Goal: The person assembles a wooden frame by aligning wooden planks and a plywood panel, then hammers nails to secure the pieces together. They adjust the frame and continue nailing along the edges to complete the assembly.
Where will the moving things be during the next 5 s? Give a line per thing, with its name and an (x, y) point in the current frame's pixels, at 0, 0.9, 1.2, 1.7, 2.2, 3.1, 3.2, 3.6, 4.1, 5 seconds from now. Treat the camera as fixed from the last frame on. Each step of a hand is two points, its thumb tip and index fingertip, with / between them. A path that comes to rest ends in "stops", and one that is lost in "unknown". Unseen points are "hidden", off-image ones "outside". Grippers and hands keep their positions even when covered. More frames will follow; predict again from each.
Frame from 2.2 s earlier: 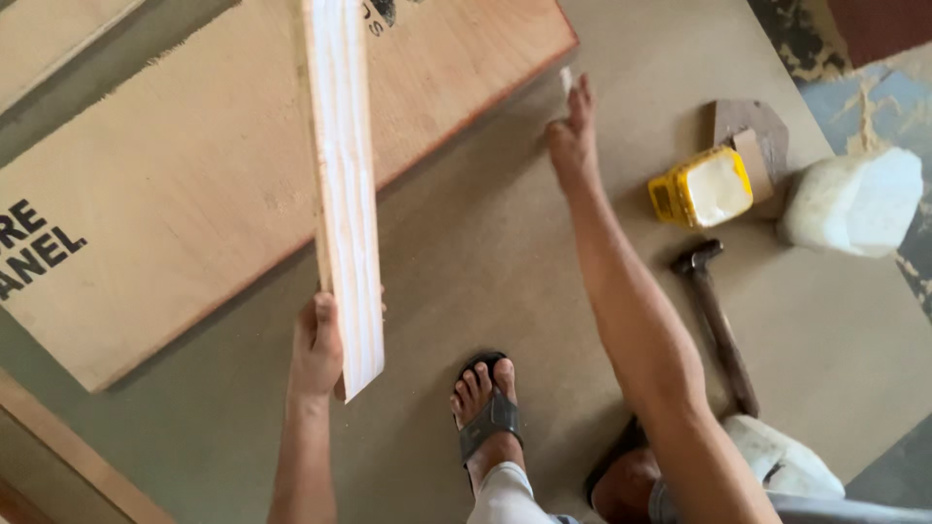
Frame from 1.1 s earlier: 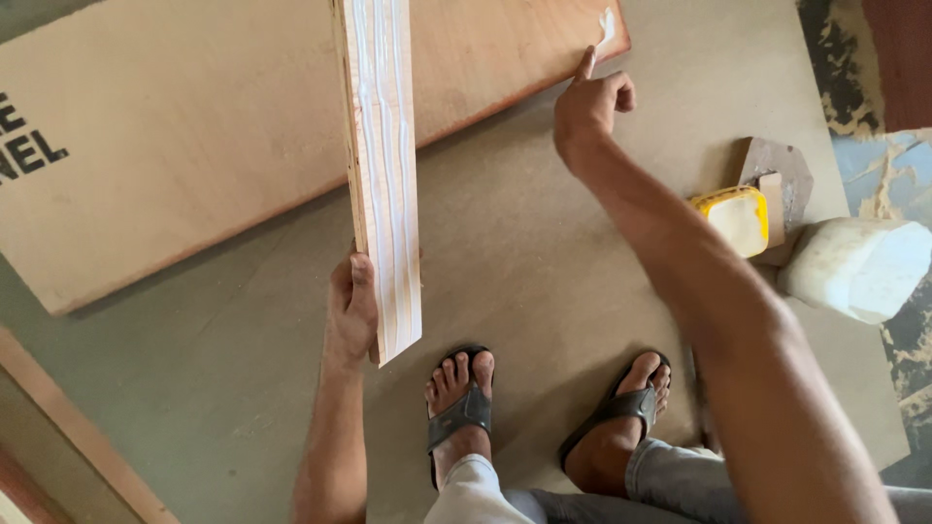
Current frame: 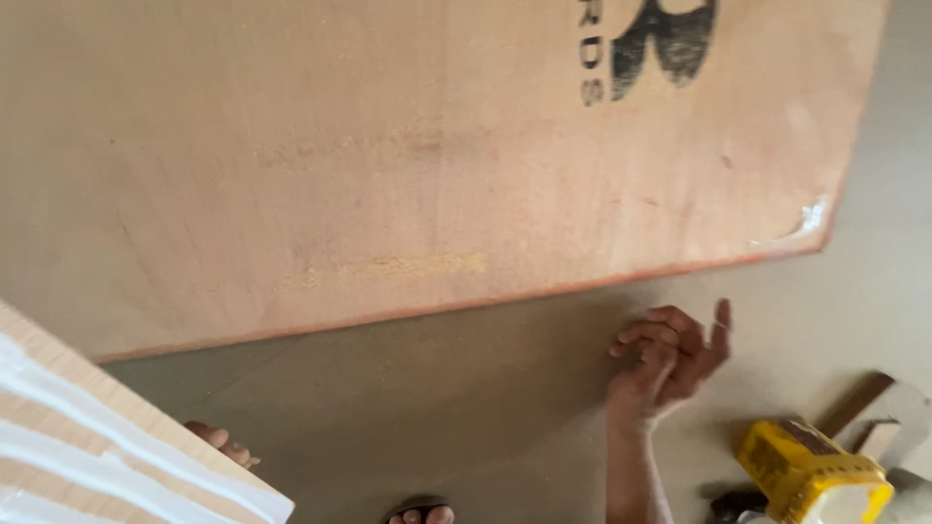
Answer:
long plywood strip: (95, 444) outside (127, 296) (148, 273) (300, 262) (508, 250) (497, 248) (467, 220) (455, 231) (453, 231)
left hand: (233, 428)/(314, 346) outside outside outside/(84, 501) (27, 515)/outside (135, 355)/(75, 308) (123, 360)/(52, 315) (54, 334)/outside (57, 309)/outside (52, 306)/outside
right hand: (668, 338)/(720, 317) (515, 407)/(506, 311) (532, 368)/(536, 293) (534, 386)/(570, 318) unknown

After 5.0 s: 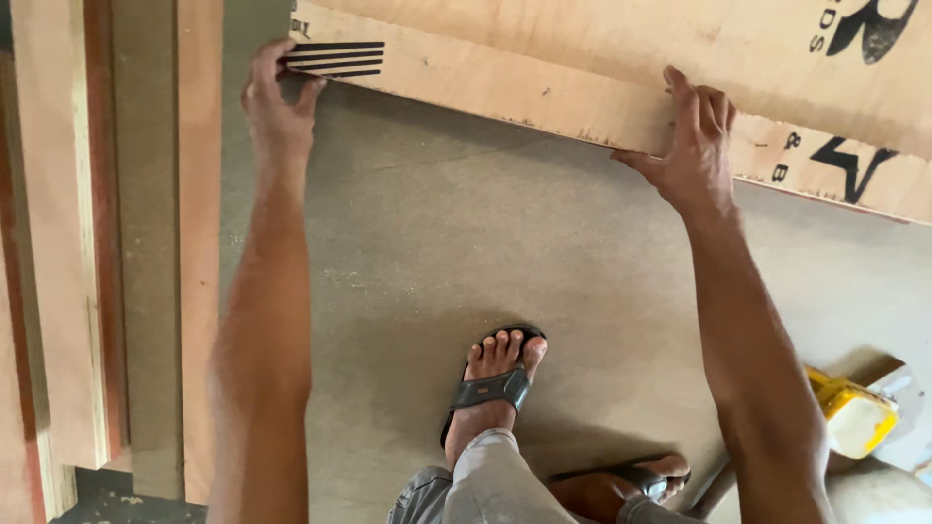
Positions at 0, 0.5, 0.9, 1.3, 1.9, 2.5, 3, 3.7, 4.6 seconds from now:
long plywood strip: (604, 112) (614, 111) (614, 110) (617, 113) (617, 120) (696, 159) stops
ball-peen hammer: (714, 492) (714, 492) (714, 492) (714, 492) (714, 492) (714, 492) (714, 492) (714, 492) outside
brown board lid with wooden handle: (888, 390) (888, 390) (888, 390) (888, 390) (888, 390) (888, 390) outside (909, 456) outside
left hand: (324, 80)/(292, 42) (322, 77)/(292, 42) (324, 84)/(291, 46) (330, 79)/(295, 43) (319, 92)/(274, 50) outside (820, 380)/(818, 378) (890, 456)/(847, 422) outside
right hand: (613, 161)/(673, 72) (614, 162)/(676, 72) (608, 156)/(657, 75) (597, 154)/(616, 101) (599, 161)/(643, 88) outside (915, 413)/outside (867, 468)/outside (893, 350)/outside

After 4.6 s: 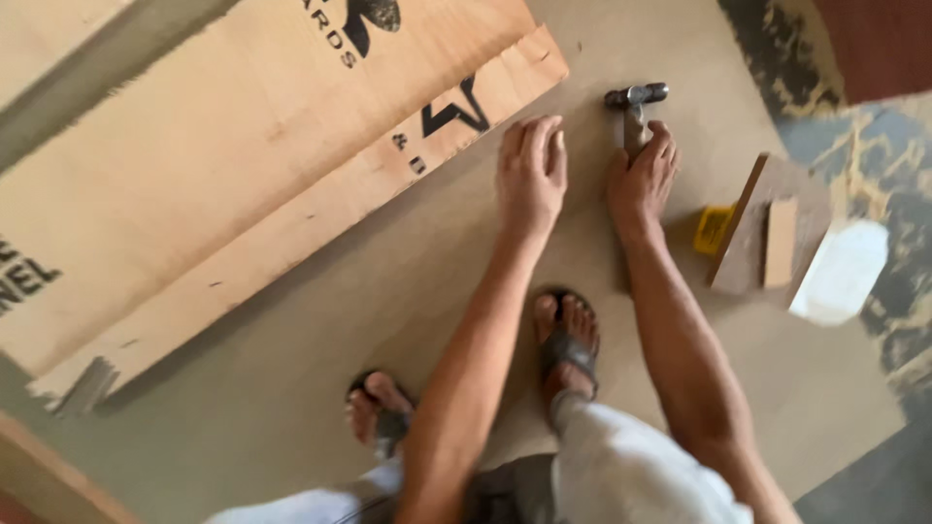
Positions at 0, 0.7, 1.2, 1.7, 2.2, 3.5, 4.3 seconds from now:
long plywood strip: (313, 218) (345, 237) (345, 228) (343, 226) (339, 225) (323, 241) (324, 230)
ball-peen hammer: (635, 160) (648, 151) (648, 151) (648, 151) (648, 151) (608, 136) (747, 178)
left hand: (558, 138)/(555, 123) (544, 120)/(542, 81) (544, 121)/(540, 93) (543, 119)/(541, 93) (544, 115)/(540, 94) (544, 120)/(532, 102) (540, 119)/(533, 102)
right hand: (622, 158)/(649, 128) (572, 108)/(576, 79) (570, 107)/(575, 87) (571, 106)/(576, 85) (589, 102)/(612, 65) (610, 165)/(627, 162) (637, 168)/(642, 167)

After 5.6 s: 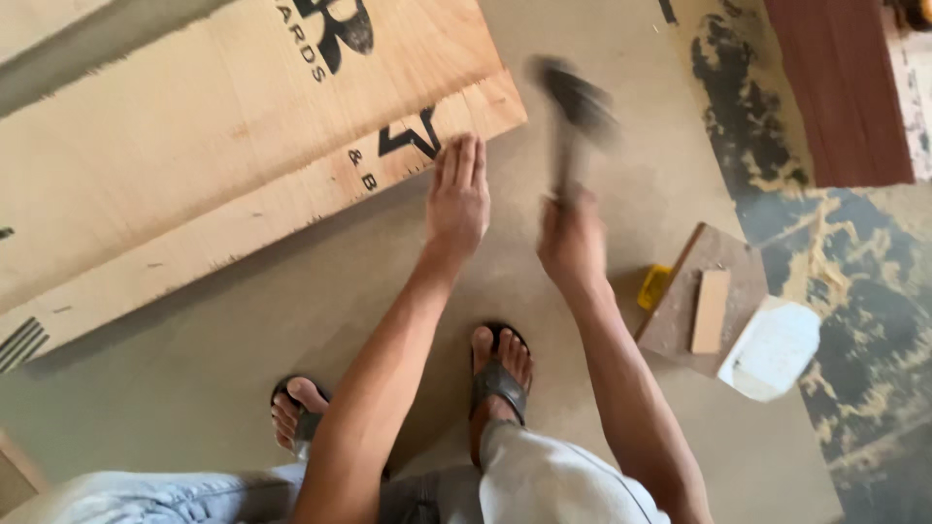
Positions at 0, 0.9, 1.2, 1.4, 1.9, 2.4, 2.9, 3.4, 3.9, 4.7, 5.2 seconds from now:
long plywood strip: (269, 215) (260, 214) (270, 212) (272, 220) (278, 216) (304, 209) (397, 178) (385, 178) (317, 219) (255, 250) (248, 259)
ball-peen hammer: (568, 153) (530, 159) (601, 156) (544, 152) (558, 142) (605, 133) (597, 113) (590, 113) (589, 120) (601, 164) (507, 193)
left hand: (482, 182)/(474, 139) (475, 176)/(477, 137) (473, 175)/(475, 135) (467, 181)/(473, 136) (467, 177)/(470, 139) (514, 131)/(482, 67) (506, 151)/(493, 88) (495, 150)/(493, 115) (500, 141)/(494, 100) (422, 205)/(366, 163) (430, 198)/(354, 168)
right hand: (539, 193)/(556, 188) (536, 185)/(550, 192) (554, 206)/(566, 207) (538, 182)/(555, 184) (542, 172)/(557, 177) (586, 176)/(614, 143) (577, 160)/(606, 130) (572, 157)/(602, 127) (567, 158)/(597, 132) (584, 197)/(600, 177) (504, 260)/(519, 243)

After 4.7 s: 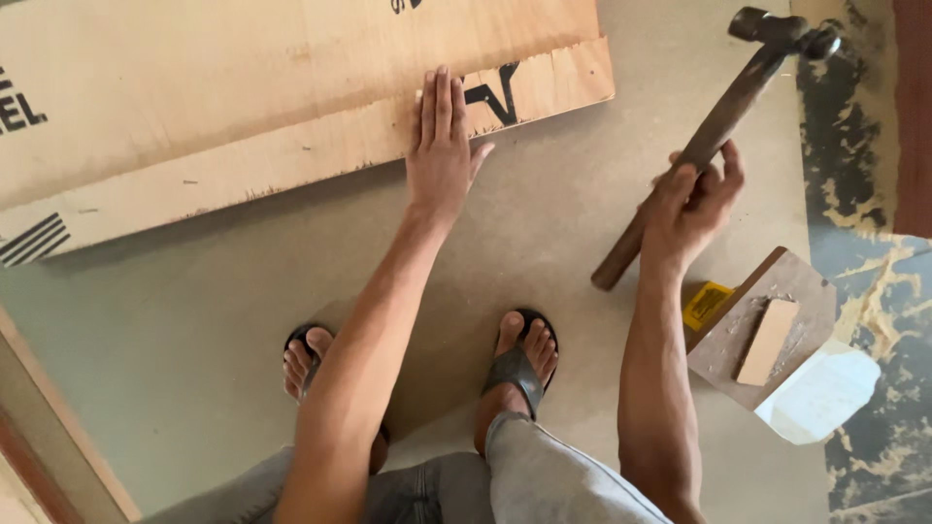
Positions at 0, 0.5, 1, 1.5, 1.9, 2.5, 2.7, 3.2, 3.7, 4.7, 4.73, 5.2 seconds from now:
long plywood strip: (313, 151) (303, 161) (307, 165) (307, 166) (306, 171) (298, 172) (299, 185) (304, 188) (308, 179) (321, 164) stops
ball-peen hammer: (711, 138) (606, 146) (604, 147) (528, 167) (678, 165) (532, 169) (632, 147) (631, 197) (583, 186) (540, 164) stops
left hand: (494, 149)/(453, 85) (505, 143)/(439, 88) (505, 144)/(440, 87) (504, 151)/(441, 95) (503, 147)/(439, 93) (500, 153)/(437, 101) (499, 157)/(436, 107) (481, 182)/(449, 139) (465, 188)/(457, 143) (503, 137)/(464, 78) (502, 138)/(464, 80) (480, 142)/(452, 101)
right hand: (681, 171)/(705, 153) (584, 218)/(603, 203) (549, 204)/(564, 196) (543, 213)/(556, 206) (596, 223)/(594, 226) (546, 216)/(563, 209) (589, 230)/(597, 230) (564, 221)/(578, 217) (555, 223)/(561, 230) (538, 200)/(553, 198) stops

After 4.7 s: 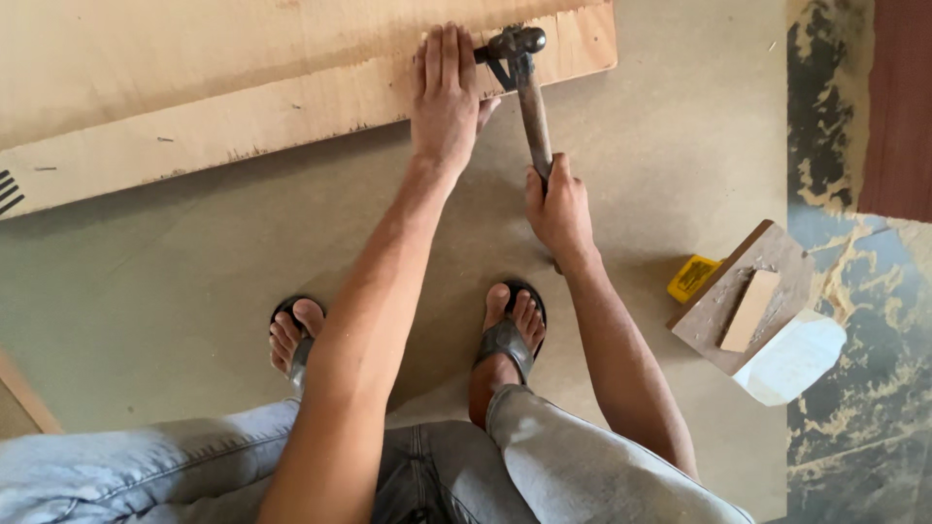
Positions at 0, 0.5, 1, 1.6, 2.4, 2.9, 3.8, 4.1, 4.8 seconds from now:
long plywood strip: (299, 111) (295, 113) (277, 107) (256, 102) (248, 89) (258, 97) (245, 90) (253, 89) (241, 86)
ball-peen hammer: (536, 131) (542, 129) (540, 119) (538, 111) (399, 118) (441, 163) (376, 132) (374, 128) (330, 116)
left hand: (496, 99)/(461, 28) (473, 101)/(447, 51) (423, 111)/(357, 46) (286, 141)/(177, 55) (277, 120)/(208, 61) (280, 123)/(211, 64) (286, 115)/(204, 46) (270, 115)/(208, 56) (267, 115)/(216, 58)
right hand: (532, 168)/(547, 168) (533, 168)/(547, 170) (531, 161)/(545, 164) (525, 151)/(538, 159) (406, 166)/(422, 172) (341, 196)/(359, 191) (383, 175)/(399, 175) (386, 175)/(401, 173) (345, 147)/(367, 144)

